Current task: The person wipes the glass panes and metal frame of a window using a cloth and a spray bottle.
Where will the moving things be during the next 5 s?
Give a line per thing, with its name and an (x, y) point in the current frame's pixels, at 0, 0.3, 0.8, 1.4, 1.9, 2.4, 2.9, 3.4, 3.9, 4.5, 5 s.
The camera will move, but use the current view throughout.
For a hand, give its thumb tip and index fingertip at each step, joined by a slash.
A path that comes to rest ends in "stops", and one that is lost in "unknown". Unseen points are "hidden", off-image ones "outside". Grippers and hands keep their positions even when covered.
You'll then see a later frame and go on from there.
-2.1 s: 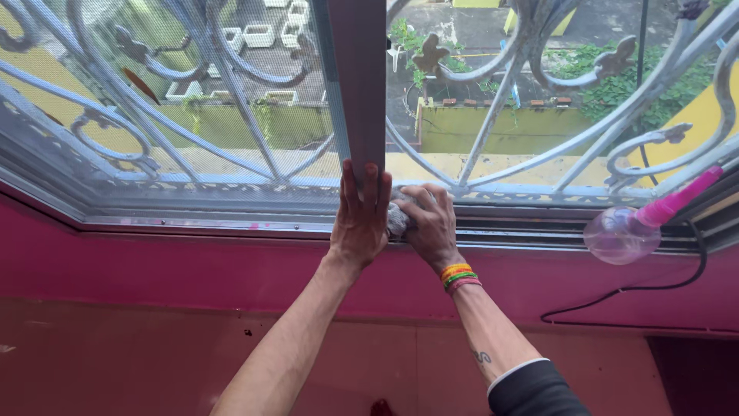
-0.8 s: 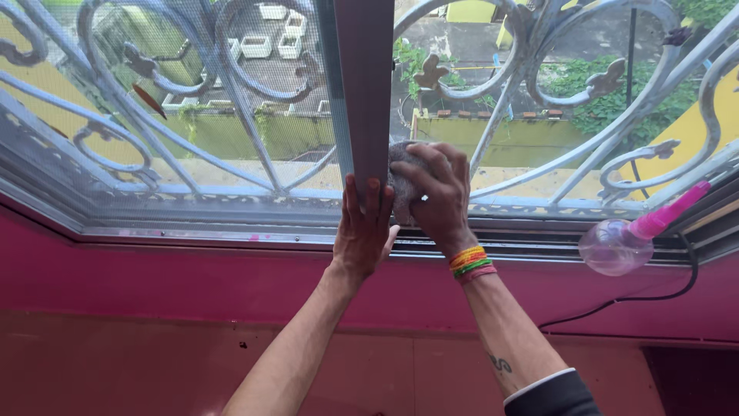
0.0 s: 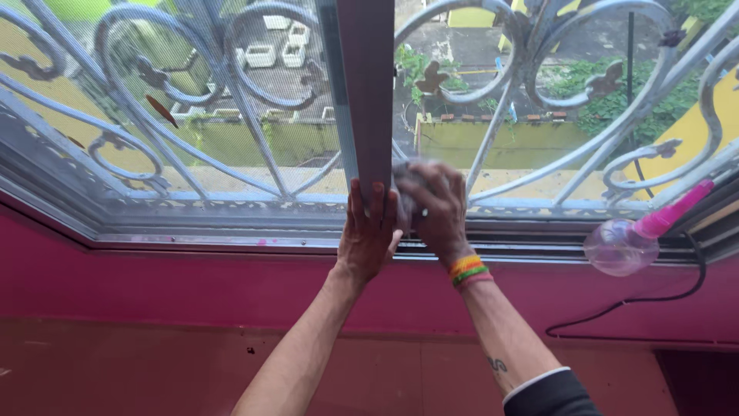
grey cleaning cloth: (405, 191) (402, 230) (408, 205) (405, 199) (406, 194) (406, 175) (411, 160) (408, 149) (413, 131) (412, 115) (423, 93)
left hand: (403, 235)/(391, 191) (384, 227)/(389, 191) (397, 236)/(390, 189) (399, 238)/(389, 191) (399, 241)/(388, 192) (398, 240)/(390, 191) (399, 238)/(393, 190) (371, 220)/(393, 191) (386, 170)/(391, 145) (394, 149)/(399, 125) (390, 147)/(402, 127)
right hand: (403, 203)/(401, 183) (409, 234)/(397, 215) (409, 215)/(402, 194) (407, 211)/(403, 191) (410, 200)/(401, 184) (404, 194)/(403, 167) (421, 172)/(413, 149) (414, 159)/(408, 135) (422, 135)/(413, 114) (418, 121)/(414, 99) (429, 103)/(427, 70)

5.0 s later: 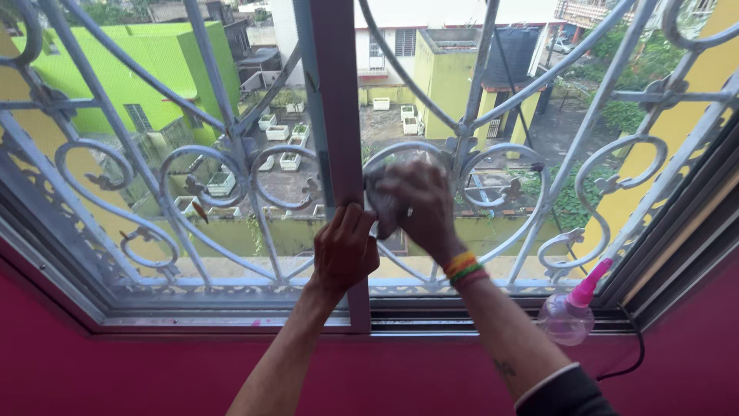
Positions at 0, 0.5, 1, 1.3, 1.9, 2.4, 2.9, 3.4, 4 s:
grey cleaning cloth: (385, 201) (397, 231) (487, 194) (580, 165) (715, 136) outside outside outside outside
clear spray bottle with pink nozzle: (569, 312) (569, 312) (569, 312) (569, 312) (545, 203) (639, 207) (696, 140) (706, 92) (714, 73)
left hand: (363, 235)/(370, 222) (381, 236)/(389, 229) (445, 201)/(450, 181) (515, 204)/(490, 177) (582, 162)/(588, 145) outside outside outside outside
right hand: (389, 207)/(385, 188) (402, 232)/(395, 220) (487, 204)/(486, 177) (569, 173)/(582, 142) (690, 151)/(722, 110) outside outside outside outside

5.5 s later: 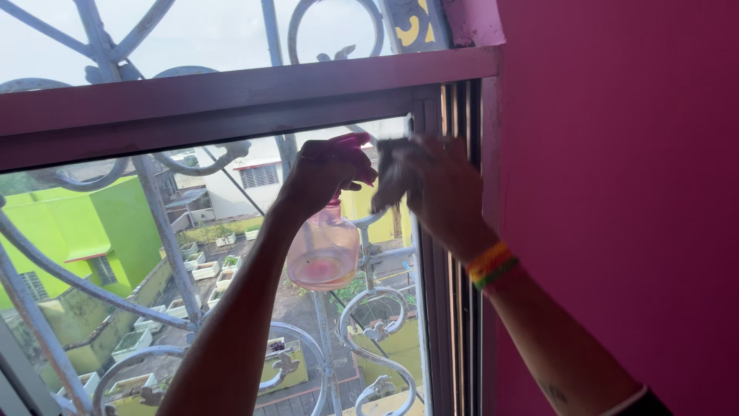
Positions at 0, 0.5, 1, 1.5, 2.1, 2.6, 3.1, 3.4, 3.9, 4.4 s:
grey cleaning cloth: (395, 171) (398, 180) (393, 157) (395, 162) (400, 169) (403, 170) (405, 178) (404, 137) (410, 186) (415, 198)
clear spray bottle with pink nozzle: (324, 236) (328, 236) (325, 238) (326, 237) (326, 237) (324, 237) (329, 238) (337, 239) (368, 246) (379, 245)
left hand: (359, 166)/(368, 138) (354, 170)/(368, 139) (356, 169)/(367, 142) (353, 168)/(368, 143) (355, 168)/(368, 138) (354, 168)/(369, 148) (351, 171)/(366, 140) (349, 175)/(361, 135) (378, 170)/(380, 135) (397, 175)/(402, 149)
right hand: (400, 190)/(400, 157) (389, 195)/(397, 168) (408, 179)/(400, 145) (410, 189)/(404, 151) (417, 193)/(410, 147) (416, 196)/(413, 149) (422, 202)/(418, 157) (424, 169)/(417, 121) (424, 213)/(427, 168) (423, 224)/(431, 180)

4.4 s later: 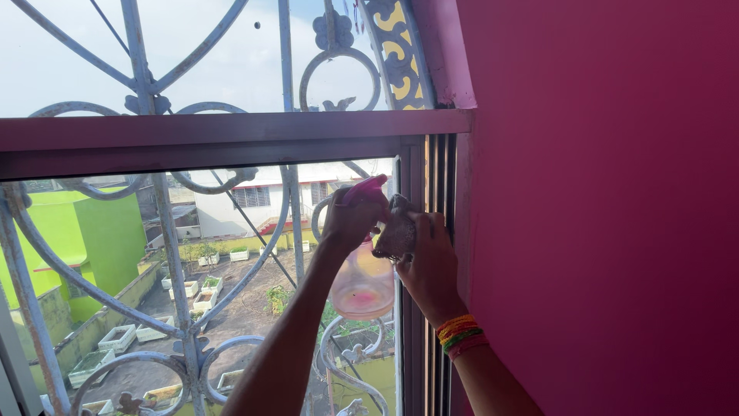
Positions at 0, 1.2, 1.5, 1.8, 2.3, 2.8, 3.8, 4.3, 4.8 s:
grey cleaning cloth: (396, 231) (382, 233) (392, 186) (391, 197) (393, 173) (389, 197) (386, 190) (387, 183) (386, 189)
clear spray bottle with pink nozzle: (363, 270) (344, 271) (343, 275) (344, 273) (343, 276) (341, 277) (347, 280) (349, 289) (348, 287)
left hand: (383, 210)/(388, 188) (360, 211)/(372, 188) (365, 206)/(374, 196) (367, 209)/(374, 187) (369, 211)/(378, 192) (367, 209)/(373, 195) (361, 207)/(369, 187) (361, 224)/(371, 197) (357, 225)/(367, 195)
right hand: (402, 254)/(411, 216) (400, 248)/(387, 209) (398, 218)/(397, 173) (403, 225)/(400, 179) (407, 199)/(402, 156) (405, 224)/(395, 178) (401, 226)/(389, 188) (399, 212)/(388, 192) (395, 208)/(392, 176)

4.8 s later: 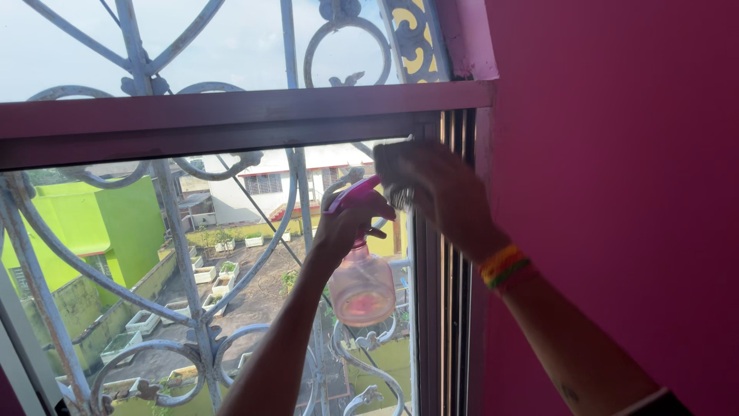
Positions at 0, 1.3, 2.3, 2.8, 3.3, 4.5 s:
grey cleaning cloth: (398, 172) (392, 168) (392, 179) (396, 201) (403, 201) (398, 180)
clear spray bottle with pink nozzle: (360, 276) (345, 263) stops
left hand: (368, 211)/(378, 179) (371, 197)/(379, 168) (367, 197)/(374, 168) (371, 194)/(379, 172) (376, 195)/(381, 171) (373, 200)/(381, 171)
right hand: (408, 192)/(405, 158) (401, 186)/(392, 158) (402, 199)/(396, 169) (405, 213)/(395, 184) (413, 222)/(407, 191) (412, 201)/(406, 167)

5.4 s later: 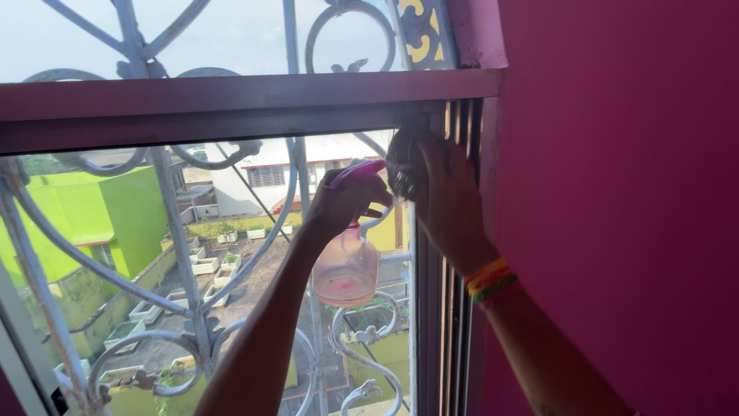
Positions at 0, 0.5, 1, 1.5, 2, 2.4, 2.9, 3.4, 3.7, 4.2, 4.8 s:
grey cleaning cloth: (405, 161) (401, 153) (405, 151) (413, 237) (425, 232) (422, 192) (411, 196) (413, 219) (407, 160) (407, 184) (402, 209)
clear spray bottle with pink nozzle: (345, 257) (345, 256) (348, 259) (359, 261) (365, 260) (356, 258) (354, 262) (358, 265) (359, 267) (352, 267) (335, 279)
left hand: (374, 194)/(383, 166) (373, 192)/(381, 166) (376, 193)/(387, 167) (401, 189)/(407, 175) (403, 191)/(412, 176) (390, 193)/(400, 193) (383, 198)/(394, 180) (388, 199)/(398, 180) (378, 202)/(395, 192) (382, 195)/(387, 172) (351, 217)/(368, 186)
right hand: (421, 189)/(422, 144) (415, 179)/(421, 136) (422, 175)/(427, 128) (417, 258)/(433, 221) (433, 258)/(446, 212) (432, 215)/(442, 165) (414, 218)/(409, 186) (421, 252)/(413, 210) (413, 184)/(412, 143) (417, 205)/(409, 169) (418, 225)/(407, 195)

